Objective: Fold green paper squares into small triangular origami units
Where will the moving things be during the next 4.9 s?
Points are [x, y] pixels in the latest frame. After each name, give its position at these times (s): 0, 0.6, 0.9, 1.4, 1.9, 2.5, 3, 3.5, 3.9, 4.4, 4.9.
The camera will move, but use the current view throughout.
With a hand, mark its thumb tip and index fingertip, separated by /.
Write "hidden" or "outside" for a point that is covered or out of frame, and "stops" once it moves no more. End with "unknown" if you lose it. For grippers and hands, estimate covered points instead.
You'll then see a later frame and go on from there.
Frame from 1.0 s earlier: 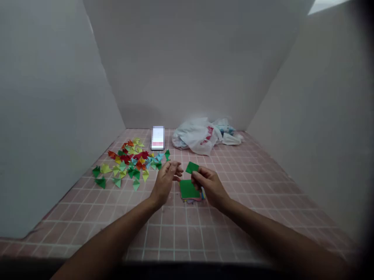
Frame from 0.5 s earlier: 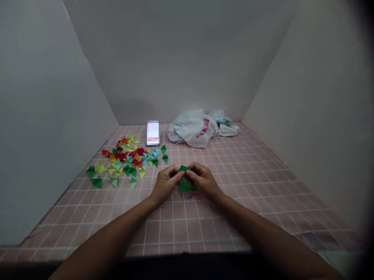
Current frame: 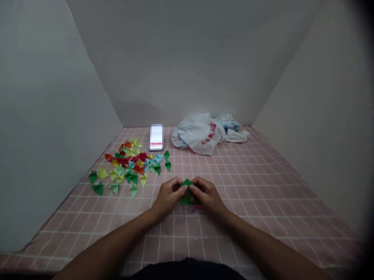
left hand: [190, 187]/[186, 191] [189, 188]/[185, 193] [188, 185]/[184, 188] [191, 191]/[185, 196] [190, 188]/[184, 193] [189, 186]/[184, 192] [188, 187]/[183, 183] stops
right hand: [188, 186]/[191, 190] [189, 186]/[193, 194] [188, 187]/[191, 191] [190, 184]/[195, 191] [192, 183]/[197, 191] [192, 182]/[195, 191] [193, 181]/[194, 184] [192, 185]/[192, 182] [193, 186]/[191, 182] [192, 191]/[188, 183] [189, 191]/[187, 183]

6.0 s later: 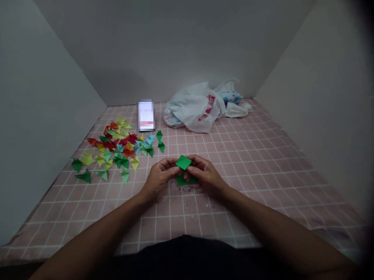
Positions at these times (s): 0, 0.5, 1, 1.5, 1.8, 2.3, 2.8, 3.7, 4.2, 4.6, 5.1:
folded green origami paper: [183, 163] [184, 163] [183, 164] [182, 166] [183, 168] stops
right hand: [186, 169]/[182, 162] [186, 168]/[182, 163] [182, 174]/[181, 164] [181, 179]/[181, 166] [183, 171]/[184, 169] [184, 170]/[186, 170] [184, 168]/[187, 171] [185, 167]/[188, 172] [185, 168]/[186, 171] [188, 165]/[186, 171] [187, 165]/[185, 170]

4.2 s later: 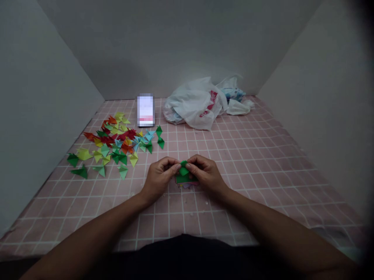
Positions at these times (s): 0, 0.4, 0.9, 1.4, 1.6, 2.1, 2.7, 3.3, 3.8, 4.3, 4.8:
right hand: [185, 165]/[186, 168] [188, 162]/[186, 168] [187, 162]/[185, 167] [188, 165]/[187, 169] [188, 165]/[186, 169] [186, 165]/[186, 169] [187, 166]/[188, 168] [189, 164]/[193, 171] [188, 165]/[193, 173] [187, 164]/[189, 170] [187, 167]/[192, 173]

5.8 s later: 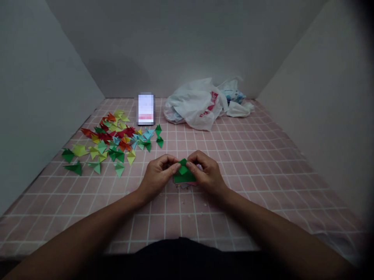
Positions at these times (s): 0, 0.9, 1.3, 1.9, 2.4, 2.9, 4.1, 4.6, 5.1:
left hand: [180, 165]/[179, 165] [178, 163]/[176, 162] [182, 167]/[177, 164] [181, 166]/[176, 165] [181, 167]/[179, 167] [180, 169]/[177, 170] [185, 172]/[179, 178] [182, 168]/[177, 175] [179, 163]/[177, 173]
right hand: [187, 162]/[191, 168] [184, 164]/[188, 157] [185, 167]/[185, 167] [186, 165]/[189, 169] [187, 165]/[191, 169] [184, 168]/[186, 163] [187, 165]/[189, 171] [180, 168]/[184, 174] [183, 164]/[186, 170]

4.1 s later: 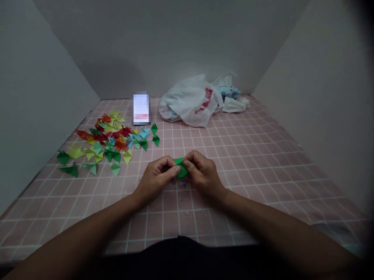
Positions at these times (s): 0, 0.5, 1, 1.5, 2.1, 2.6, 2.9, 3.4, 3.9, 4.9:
left hand: [181, 168]/[175, 174] [178, 164]/[173, 172] [175, 160]/[173, 170] [177, 163]/[173, 169] [172, 159]/[168, 167] [174, 160]/[172, 167] [176, 161]/[171, 169] [174, 161]/[169, 170] [181, 167]/[175, 172] [178, 164]/[173, 170]
right hand: [183, 161]/[185, 167] [175, 164]/[180, 170] [179, 160]/[182, 167] [178, 164]/[183, 172] [183, 155]/[184, 165] [180, 162]/[188, 171] [178, 163]/[183, 170] [175, 171]/[180, 179] [178, 162]/[182, 166] [177, 162]/[181, 166]

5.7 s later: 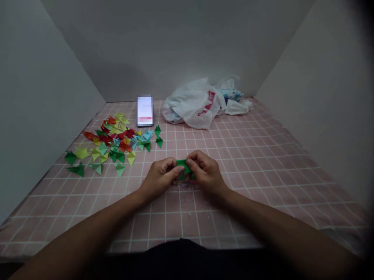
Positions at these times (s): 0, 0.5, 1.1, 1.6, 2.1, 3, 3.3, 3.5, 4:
left hand: [185, 167]/[175, 175] [180, 162]/[177, 167] [179, 163]/[174, 158] [180, 163]/[174, 156] [181, 163]/[175, 159] [185, 167]/[178, 166] [182, 166]/[177, 168] [181, 163]/[179, 159] [179, 160]/[174, 163]
right hand: [186, 161]/[188, 166] [184, 160]/[187, 164] [183, 163]/[186, 157] [184, 163]/[186, 157] [185, 163]/[187, 158] [187, 159]/[190, 166] [183, 162]/[187, 167] [183, 164]/[187, 169] [183, 160]/[186, 166]

